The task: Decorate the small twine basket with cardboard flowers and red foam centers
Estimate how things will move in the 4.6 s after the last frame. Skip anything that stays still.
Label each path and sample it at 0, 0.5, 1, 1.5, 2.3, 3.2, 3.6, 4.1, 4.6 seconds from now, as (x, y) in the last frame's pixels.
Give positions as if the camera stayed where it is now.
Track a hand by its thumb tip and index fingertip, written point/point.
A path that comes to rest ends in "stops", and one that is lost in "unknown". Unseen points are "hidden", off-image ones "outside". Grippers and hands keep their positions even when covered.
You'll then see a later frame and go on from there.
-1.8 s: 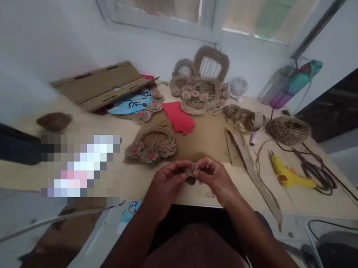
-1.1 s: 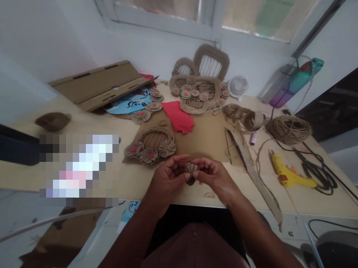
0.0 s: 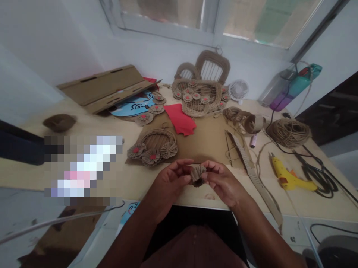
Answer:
pleated brown flower: (197, 174) (195, 173) (196, 171) (200, 168) (203, 164) (199, 164) (199, 164) (195, 172) (192, 179)
left hand: (194, 176)/(194, 163) (197, 175)/(192, 160) (197, 173)/(191, 158) (199, 168)/(194, 158) (201, 173)/(194, 157) (199, 169)/(192, 157) (199, 168)/(194, 157) (196, 179)/(202, 175) (193, 184)/(202, 184)
right hand: (199, 176)/(200, 171) (196, 175)/(198, 171) (196, 173)/(197, 168) (199, 169)/(202, 165) (203, 165)/(205, 161) (199, 168)/(203, 162) (197, 170)/(202, 164) (196, 179)/(194, 157) (194, 183)/(190, 153)

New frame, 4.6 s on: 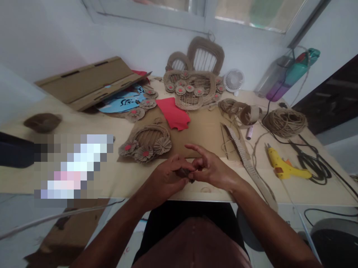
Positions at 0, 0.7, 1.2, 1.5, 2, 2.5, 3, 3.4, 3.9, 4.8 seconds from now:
pleated brown flower: (186, 173) (185, 170) (184, 175) (185, 173) (185, 172) (185, 169) (187, 167) (187, 164) stops
left hand: (187, 179)/(196, 178) (185, 175)/(185, 169) (187, 179)/(188, 175) (186, 178)/(188, 174) (188, 177)/(190, 170) (189, 175)/(190, 167) (185, 172)/(188, 166) (184, 170)/(185, 166) (184, 170)/(187, 166) (185, 168)/(188, 164)
right hand: (188, 178)/(184, 147) (189, 174)/(185, 149) (187, 177)/(183, 152) (187, 175)/(182, 151) (187, 173)/(184, 152) (186, 171)/(185, 151) stops

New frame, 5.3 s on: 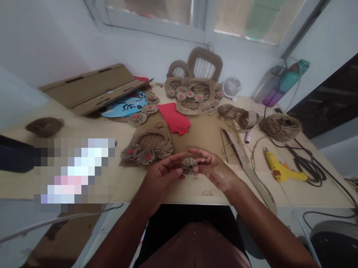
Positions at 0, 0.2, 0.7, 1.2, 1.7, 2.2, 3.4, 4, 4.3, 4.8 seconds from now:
left hand: (185, 169)/(187, 157) (184, 167)/(186, 159) (190, 171)/(189, 163) (188, 172)/(192, 168) (188, 170)/(189, 168) (187, 168)/(183, 162) (188, 170)/(188, 158) stops

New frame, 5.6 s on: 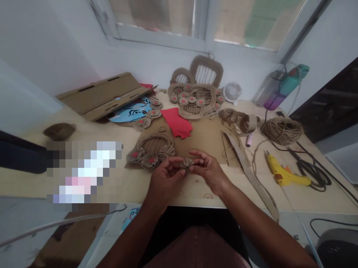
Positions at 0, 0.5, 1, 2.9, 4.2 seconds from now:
pleated brown flower: (188, 165) (180, 159) (167, 147) (166, 149) (164, 150)
left hand: (187, 171)/(183, 162) (178, 166)/(177, 160) (159, 152)/(165, 148) (162, 153)/(165, 152) (156, 157)/(159, 153)
right hand: (187, 170)/(189, 154) (178, 165)/(180, 151) (167, 150)/(169, 140) (169, 153)/(166, 146) (170, 152)/(168, 148)

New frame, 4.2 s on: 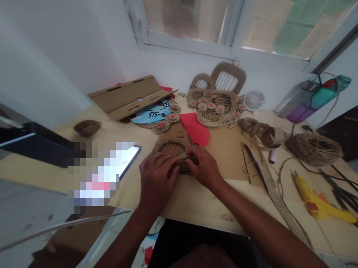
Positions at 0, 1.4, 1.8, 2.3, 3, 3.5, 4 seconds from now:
left hand: (176, 165)/(179, 161) (183, 161)/(186, 161) (183, 161)/(186, 162) (183, 160)/(185, 163) (184, 160)/(186, 164) (185, 160)/(185, 164) (183, 157)/(183, 156)
right hand: (189, 160)/(187, 156) (197, 157)/(193, 155) (197, 157)/(192, 155) (195, 158)/(192, 157) (195, 159)/(190, 158) (193, 163)/(189, 161) (187, 167)/(185, 159)

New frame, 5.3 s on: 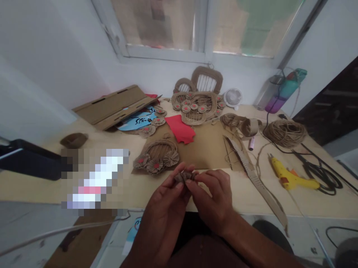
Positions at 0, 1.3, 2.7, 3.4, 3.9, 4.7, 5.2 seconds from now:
pleated brown flower: (184, 177) (204, 180) (198, 169) (193, 167) (193, 166) stops
black scissors: (316, 172) (316, 172) hidden (212, 196) (209, 193) stops
left hand: (184, 181)/(183, 165) (204, 183)/(198, 179) (200, 170)/(193, 168) (194, 168)/(183, 166) (192, 166)/(184, 163) (191, 165)/(185, 163) (195, 168)/(185, 162)
right hand: (193, 186)/(185, 186) (204, 186)/(204, 173) unknown

